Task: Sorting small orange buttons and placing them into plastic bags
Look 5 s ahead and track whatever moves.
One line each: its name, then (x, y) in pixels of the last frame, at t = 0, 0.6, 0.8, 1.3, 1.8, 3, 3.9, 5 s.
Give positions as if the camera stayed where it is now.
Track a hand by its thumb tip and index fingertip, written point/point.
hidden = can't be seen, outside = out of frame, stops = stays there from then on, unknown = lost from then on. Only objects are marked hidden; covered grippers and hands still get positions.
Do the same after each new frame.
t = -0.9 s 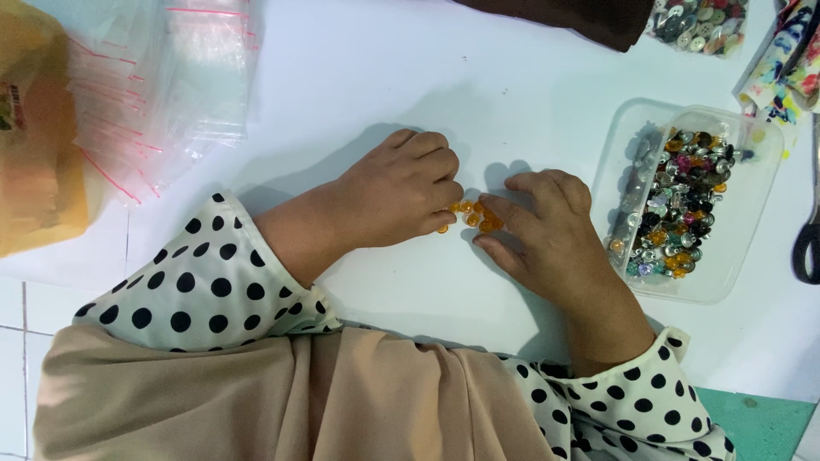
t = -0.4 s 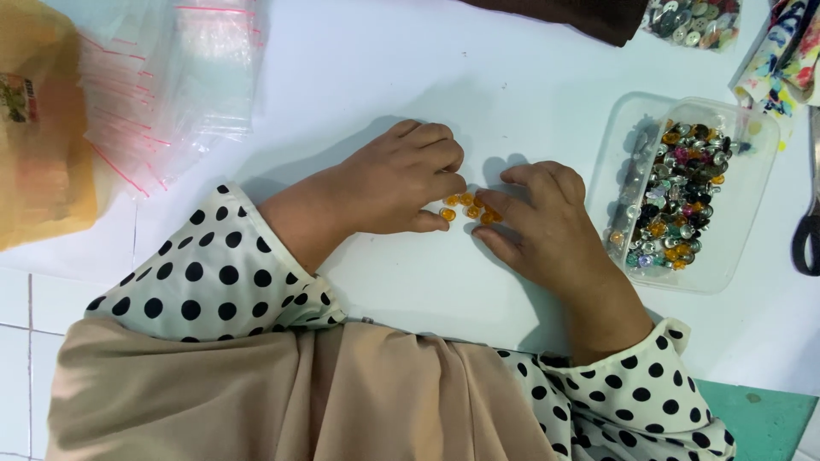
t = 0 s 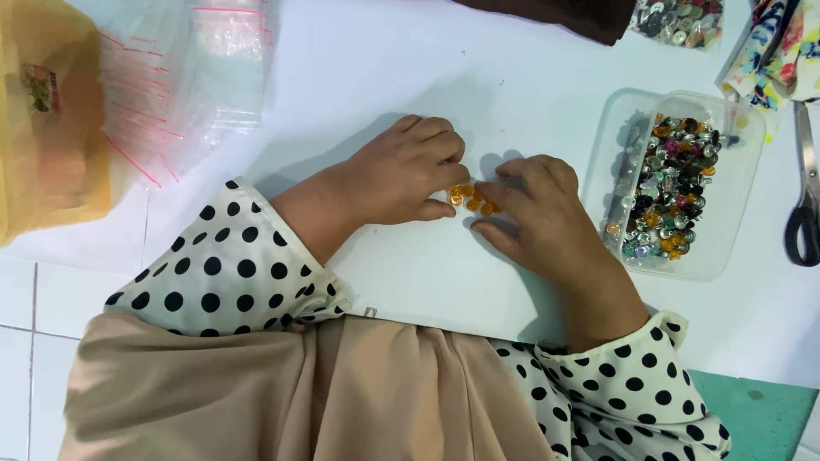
small orange buttons: (471, 200) (494, 201) (491, 201) (480, 203) (481, 202) (485, 201) (477, 202) (473, 208)
left hand: (448, 209)/(454, 181) (462, 246)/(490, 209) (461, 245)/(484, 207) (453, 217)/(463, 187) (453, 220)/(465, 194) (447, 198)/(458, 185) (442, 196)/(462, 180) (436, 212)/(460, 189)
right hand: (477, 220)/(477, 186) (537, 194)/(516, 192) (524, 196)/(513, 195) (519, 196)/(504, 196) (515, 196)/(495, 191) (534, 183)/(507, 189) (522, 188)/(500, 187) (532, 188)/(506, 193)

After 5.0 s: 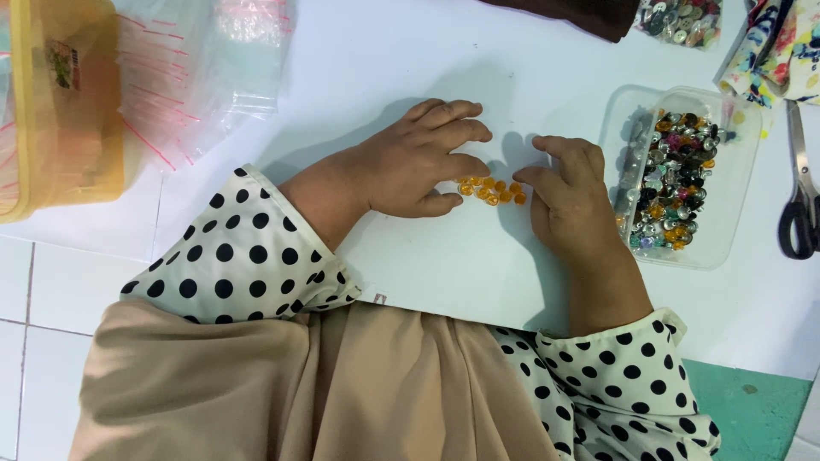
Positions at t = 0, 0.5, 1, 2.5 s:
small orange buttons: (492, 191) (489, 189) (466, 199) hidden
left hand: (454, 196)/(478, 174) (444, 179)/(471, 170) (435, 232)/(452, 213) (298, 220)/(280, 158)
right hand: (546, 174)/(521, 179) (542, 174)/(520, 178) (525, 181)/(502, 179) (256, 11)/outside

